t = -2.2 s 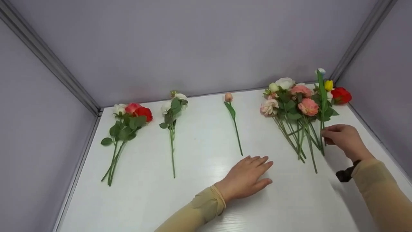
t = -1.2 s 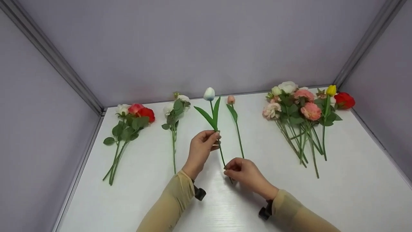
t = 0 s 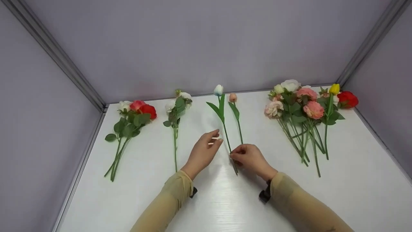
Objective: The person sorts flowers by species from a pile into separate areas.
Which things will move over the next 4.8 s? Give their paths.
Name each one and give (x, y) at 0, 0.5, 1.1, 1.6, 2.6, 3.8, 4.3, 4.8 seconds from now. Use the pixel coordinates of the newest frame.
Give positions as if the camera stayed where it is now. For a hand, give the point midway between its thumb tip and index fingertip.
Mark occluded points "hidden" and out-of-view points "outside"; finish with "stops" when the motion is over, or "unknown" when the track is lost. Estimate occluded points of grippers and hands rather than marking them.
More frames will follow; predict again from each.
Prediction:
white-blue tulip: (225, 126) (232, 121) stops
yellow tulip: (328, 117) (328, 117) (328, 117) (328, 117) (328, 118) (245, 119) (219, 132) (218, 132)
left hand: (221, 134) (224, 157) unknown
right hand: (231, 155) (236, 144) (242, 139) (294, 120) (326, 142) (250, 150) (225, 166) (226, 168)

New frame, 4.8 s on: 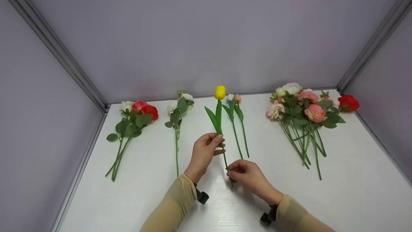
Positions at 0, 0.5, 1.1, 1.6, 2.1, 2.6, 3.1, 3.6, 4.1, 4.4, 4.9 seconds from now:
yellow tulip: (221, 133) (226, 129) stops
coral pink peony stem: (313, 129) (313, 129) (313, 129) (313, 129) (313, 129) (312, 127) (312, 126) (289, 120) (246, 122) (236, 129) (234, 132)
left hand: (222, 135) (223, 136) (219, 156) (236, 164) (273, 177) (284, 183) (279, 179) (268, 167) (245, 164) (236, 172) (233, 172)
right hand: (227, 170) (234, 157) (237, 145) (259, 136) unknown

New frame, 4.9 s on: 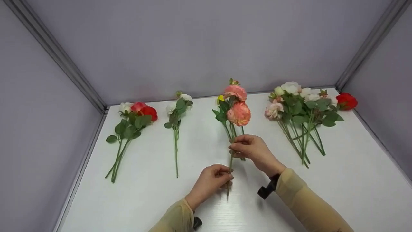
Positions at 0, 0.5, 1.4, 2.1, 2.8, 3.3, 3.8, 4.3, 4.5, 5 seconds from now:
coral pink peony stem: (232, 132) (232, 132) (196, 127) (184, 128) stops
left hand: (232, 172) (231, 169) (190, 158) (178, 153) (178, 150) (207, 143) (269, 175) (287, 193) (287, 194) unknown
right hand: (232, 143) (230, 143) (215, 147) (208, 147) (214, 148) (249, 133) (302, 125) (309, 131) (307, 131) (305, 129)

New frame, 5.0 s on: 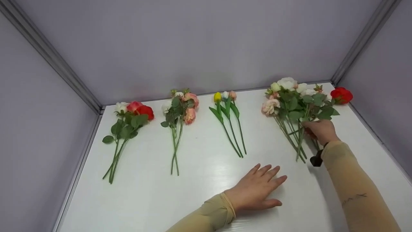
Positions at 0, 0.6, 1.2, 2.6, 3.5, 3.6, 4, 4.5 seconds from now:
pale blush peony stem: (307, 113) (304, 112) (272, 109) (238, 119) (230, 123) (226, 122) (184, 120) (180, 125)
right hand: (301, 124) (297, 120) (268, 119) (238, 131) (231, 133) (226, 132) (207, 137) (207, 143)

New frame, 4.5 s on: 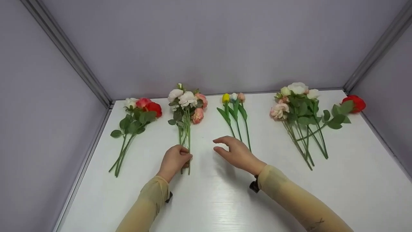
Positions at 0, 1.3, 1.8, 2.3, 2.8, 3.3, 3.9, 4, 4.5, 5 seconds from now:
peach tulip: (316, 120) (316, 120) (317, 120) (326, 121) (325, 115) (247, 120) (220, 130) (220, 130) (223, 132) (224, 133)
left hand: (192, 152) (274, 181) unknown
right hand: (214, 144) (322, 133) (321, 141) (326, 142) (319, 140) (252, 152) (230, 164) stops

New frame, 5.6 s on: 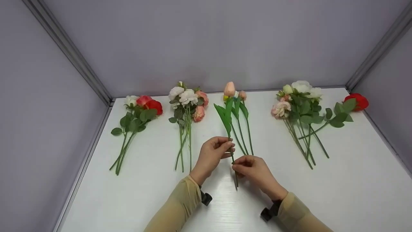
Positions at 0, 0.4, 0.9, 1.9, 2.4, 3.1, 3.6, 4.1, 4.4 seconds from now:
peach tulip: (229, 133) (235, 129) (254, 119) stops
large white rose: (306, 115) (306, 115) (306, 115) (306, 115) (306, 115) (306, 115) (305, 115) (308, 110) (299, 103)
left hand: (232, 141) (235, 141) (246, 166) unknown
right hand: (233, 164) (242, 156) (259, 140) (256, 139) (268, 128) (305, 128) (304, 129) (306, 124) (294, 112)

